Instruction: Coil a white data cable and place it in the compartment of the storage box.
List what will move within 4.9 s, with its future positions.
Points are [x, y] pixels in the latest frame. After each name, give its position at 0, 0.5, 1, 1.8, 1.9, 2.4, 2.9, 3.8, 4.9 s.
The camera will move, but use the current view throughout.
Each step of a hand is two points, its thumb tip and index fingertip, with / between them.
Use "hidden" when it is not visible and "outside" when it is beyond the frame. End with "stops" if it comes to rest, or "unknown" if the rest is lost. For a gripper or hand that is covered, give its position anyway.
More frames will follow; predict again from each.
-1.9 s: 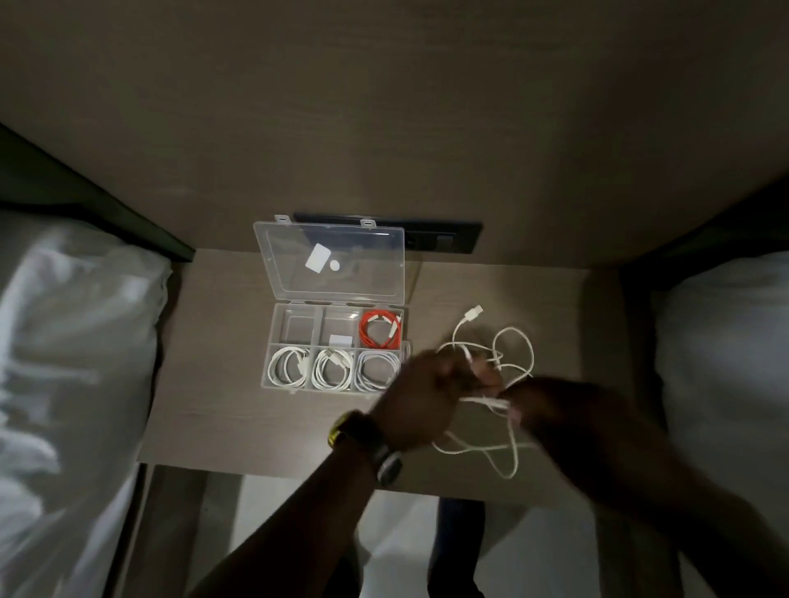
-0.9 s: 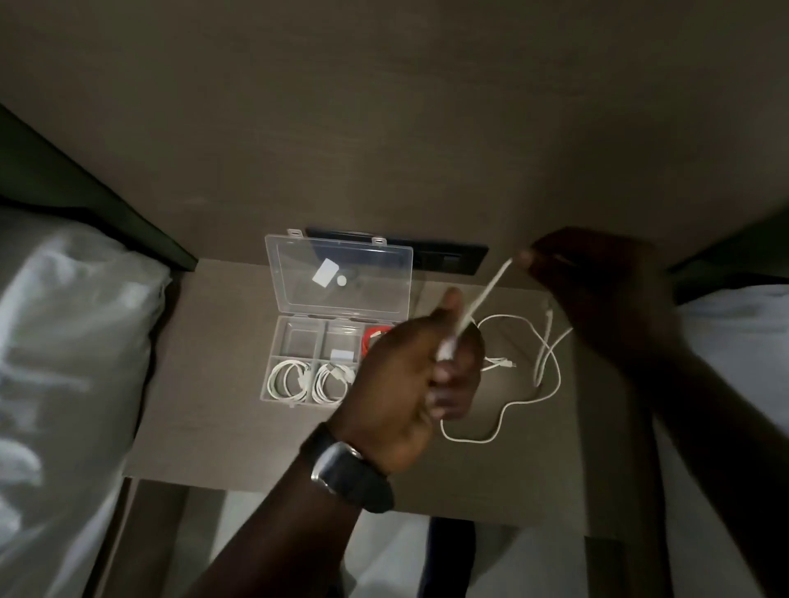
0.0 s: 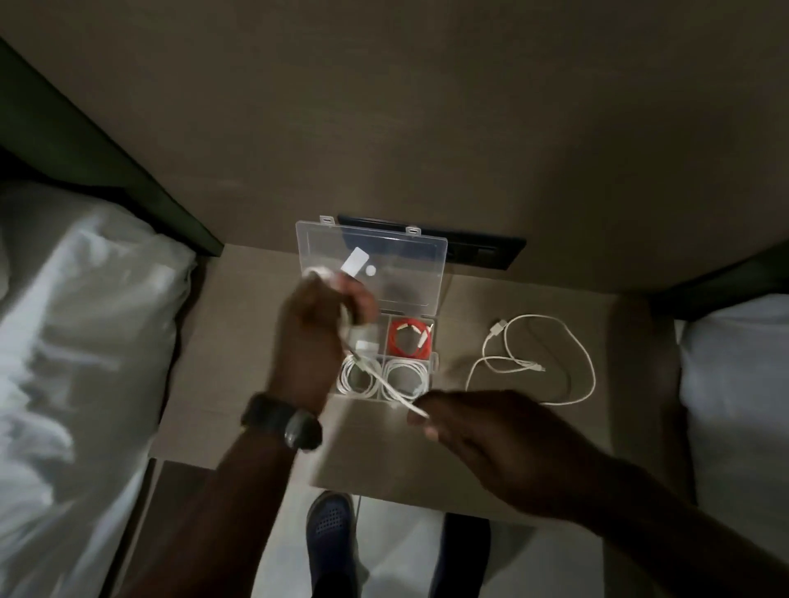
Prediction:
white data cable: [357, 351] [336, 369] [350, 410] [339, 392] [337, 402] [313, 318] [316, 320] stops
left hand: [334, 280]/[363, 302] [316, 323]/[350, 335] [346, 346]/[381, 405] [319, 344]/[342, 395] [321, 351]/[337, 395] [307, 308]/[311, 299] [323, 306]/[305, 320] [298, 327]/[308, 312] [302, 332]/[318, 305]
right hand: [426, 432]/[402, 413] [348, 436]/[331, 413] [342, 406]/[341, 397] [326, 378]/[324, 380] [322, 374]/[324, 382] [316, 299]/[322, 308] [310, 321]/[325, 302] [331, 314]/[349, 286] [334, 333]/[330, 323]

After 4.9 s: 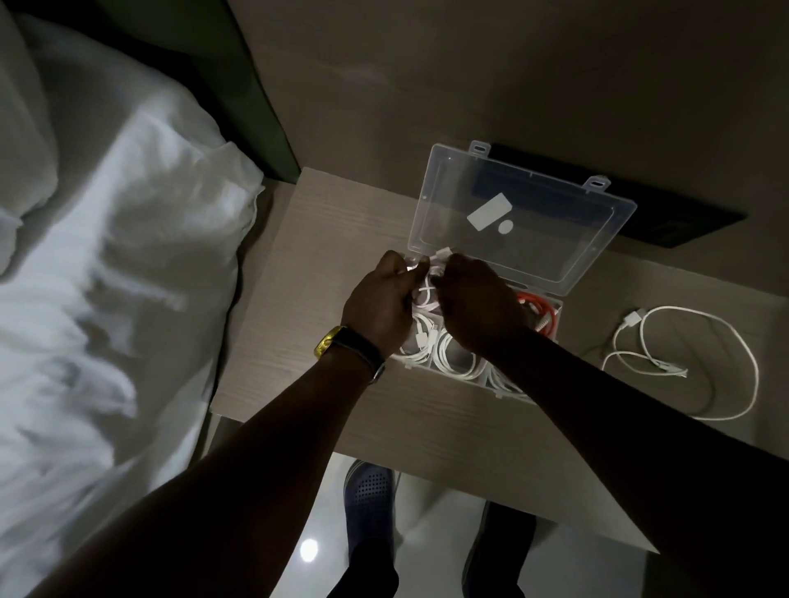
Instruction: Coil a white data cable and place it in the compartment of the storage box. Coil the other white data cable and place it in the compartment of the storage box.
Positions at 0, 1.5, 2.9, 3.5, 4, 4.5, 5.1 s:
white data cable: [681, 365] [681, 365] [681, 365] [681, 365] [681, 365] [673, 383] [767, 379]
left hand: [406, 292]/[429, 260] [414, 291]/[424, 269] [414, 284]/[412, 271] [418, 284]/[410, 267] [473, 333]/[484, 319] [627, 386]/[635, 385] [728, 321]/[759, 337]
right hand: [443, 297]/[436, 284] [420, 306]/[426, 295] [422, 321]/[445, 291] [435, 304]/[448, 284] [620, 383]/[623, 389] [625, 340]/[631, 340] [775, 392]/[760, 375]

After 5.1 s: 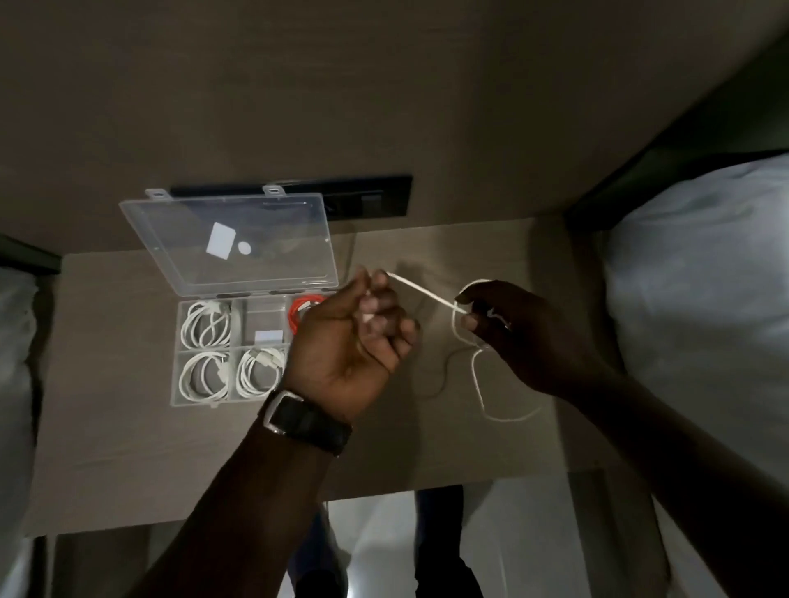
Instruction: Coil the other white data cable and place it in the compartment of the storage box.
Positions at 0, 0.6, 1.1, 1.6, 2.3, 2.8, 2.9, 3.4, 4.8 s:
white data cable: [454, 308] [446, 349] [448, 305] [422, 328] [433, 354] [398, 343] [420, 360] [368, 310] [267, 327]
left hand: [380, 277]/[388, 285] [408, 292]/[422, 267] [427, 293]/[447, 320] [416, 294]/[445, 337] [438, 311]/[440, 378] [405, 316]/[407, 354] [420, 325]/[426, 387] [378, 310]/[400, 327] [257, 340]/[248, 316]

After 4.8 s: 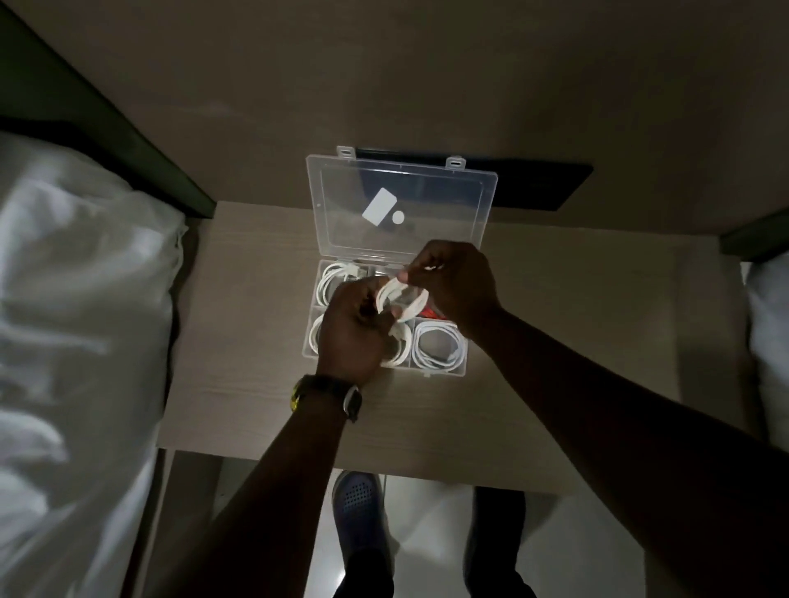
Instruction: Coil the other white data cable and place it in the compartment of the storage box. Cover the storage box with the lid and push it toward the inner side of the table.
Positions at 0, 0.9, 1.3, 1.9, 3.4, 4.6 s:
clear plastic storage box with hinged lid: [390, 317] [390, 317] [390, 317] [390, 317] [392, 317] [442, 259]
left hand: [398, 309]/[395, 284] [371, 295]/[377, 281] [367, 293]/[376, 296] [362, 290]/[366, 291] [347, 365]/[330, 320] [359, 277]/[362, 241]
right hand: [399, 274]/[411, 277] [404, 291]/[411, 295] [389, 336]/[408, 294] [411, 300]/[416, 279] [431, 370]/[438, 345] [512, 271]/[524, 257]

